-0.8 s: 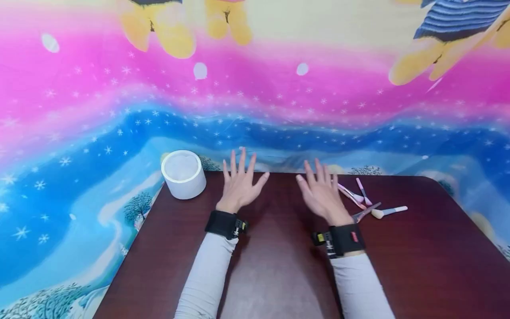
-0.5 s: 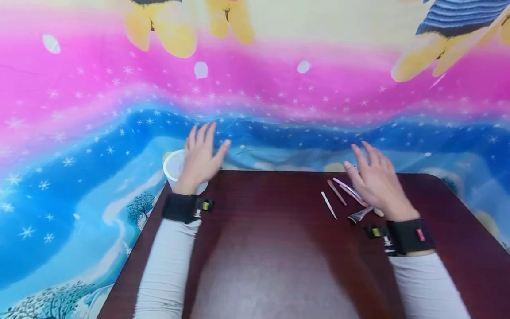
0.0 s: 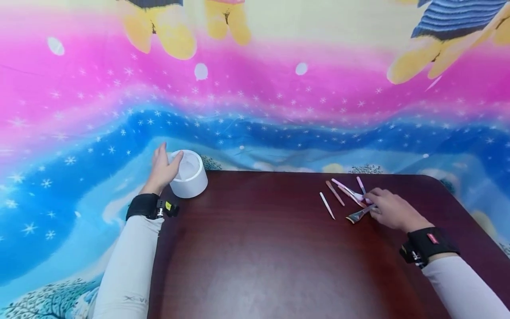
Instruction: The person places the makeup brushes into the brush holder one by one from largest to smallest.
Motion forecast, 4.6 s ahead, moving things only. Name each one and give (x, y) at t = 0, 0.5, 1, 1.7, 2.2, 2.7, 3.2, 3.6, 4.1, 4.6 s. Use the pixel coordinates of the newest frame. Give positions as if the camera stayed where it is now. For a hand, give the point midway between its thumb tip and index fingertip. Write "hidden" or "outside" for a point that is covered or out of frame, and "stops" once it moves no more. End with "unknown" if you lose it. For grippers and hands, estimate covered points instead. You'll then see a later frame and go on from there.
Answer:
white round brush holder: (188, 175) (187, 174) (191, 175) (229, 181) (263, 194) (273, 199) (280, 204) stops
gold flat makeup brush: (359, 214) (357, 217) (360, 207) (371, 171) (330, 158) (296, 157) (291, 165) (288, 178) stops
left hand: (174, 145) (173, 153) (175, 158) (218, 161) (256, 172) (267, 176) (277, 180) stops
right hand: (370, 205) (367, 216) (373, 210) (372, 182) (331, 163) (296, 162) (294, 169) (321, 167) (381, 194) (389, 215)

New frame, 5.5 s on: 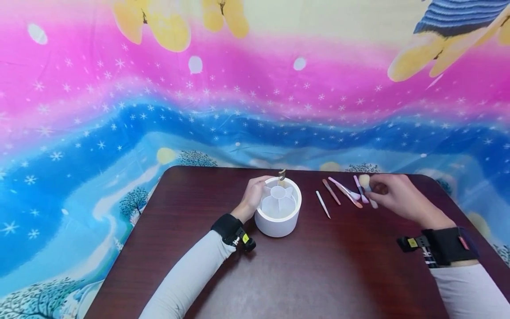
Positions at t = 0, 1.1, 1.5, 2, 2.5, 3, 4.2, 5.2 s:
white brush with fluffy cream bristles: (368, 189) (298, 168) (290, 175) (285, 185) stops
pink brush with pink-tipped bristles: (359, 189) (359, 189) (359, 189) (359, 189) (359, 189) (361, 190) (363, 177) (311, 178)
right hand: (370, 194) (299, 173) (292, 179) (312, 171) (350, 168) (363, 187) (374, 185) (315, 180)

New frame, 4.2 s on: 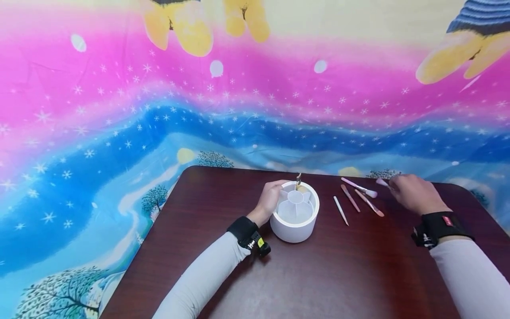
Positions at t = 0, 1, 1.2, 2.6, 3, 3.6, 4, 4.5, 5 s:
pink brush with pink-tipped bristles: (385, 183) (329, 183) (323, 189) (313, 193) stops
pink brush with pink-tipped bristles: (359, 187) (359, 187) (359, 187) (356, 183) (355, 184) (362, 210) (390, 239) (391, 226) (363, 200)
right hand: (397, 192) (333, 185) (326, 191) (367, 186) (367, 188) (368, 205) (383, 226) (388, 221) (365, 196)

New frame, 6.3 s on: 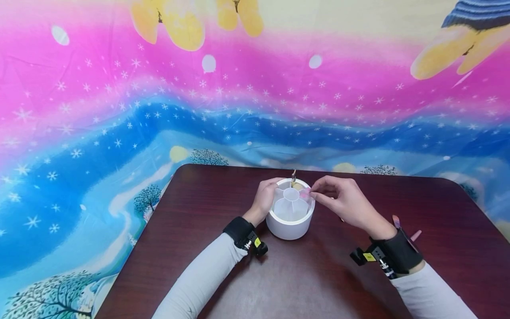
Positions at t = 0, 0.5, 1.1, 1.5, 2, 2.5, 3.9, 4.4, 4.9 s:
dusty pink brush with orange bristles: (398, 225) (398, 225) (398, 225) (397, 230) (363, 218) (336, 202) (303, 214) stops
right hand: (315, 194) (355, 197) (402, 225) (397, 228) (362, 216) (337, 202) (330, 206) (378, 211) (426, 236)

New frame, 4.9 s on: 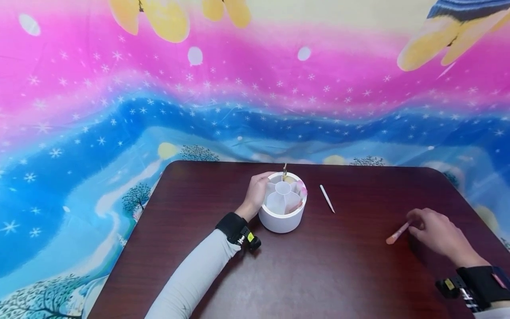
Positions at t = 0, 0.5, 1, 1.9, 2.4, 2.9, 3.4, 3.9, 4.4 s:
dusty pink brush with orange bristles: (399, 232) (393, 232) (342, 229) (305, 193) (296, 202) stops
right hand: (412, 225) (401, 232) (353, 236) (305, 203) (302, 200) (330, 182) (338, 192) (326, 202) (336, 210)

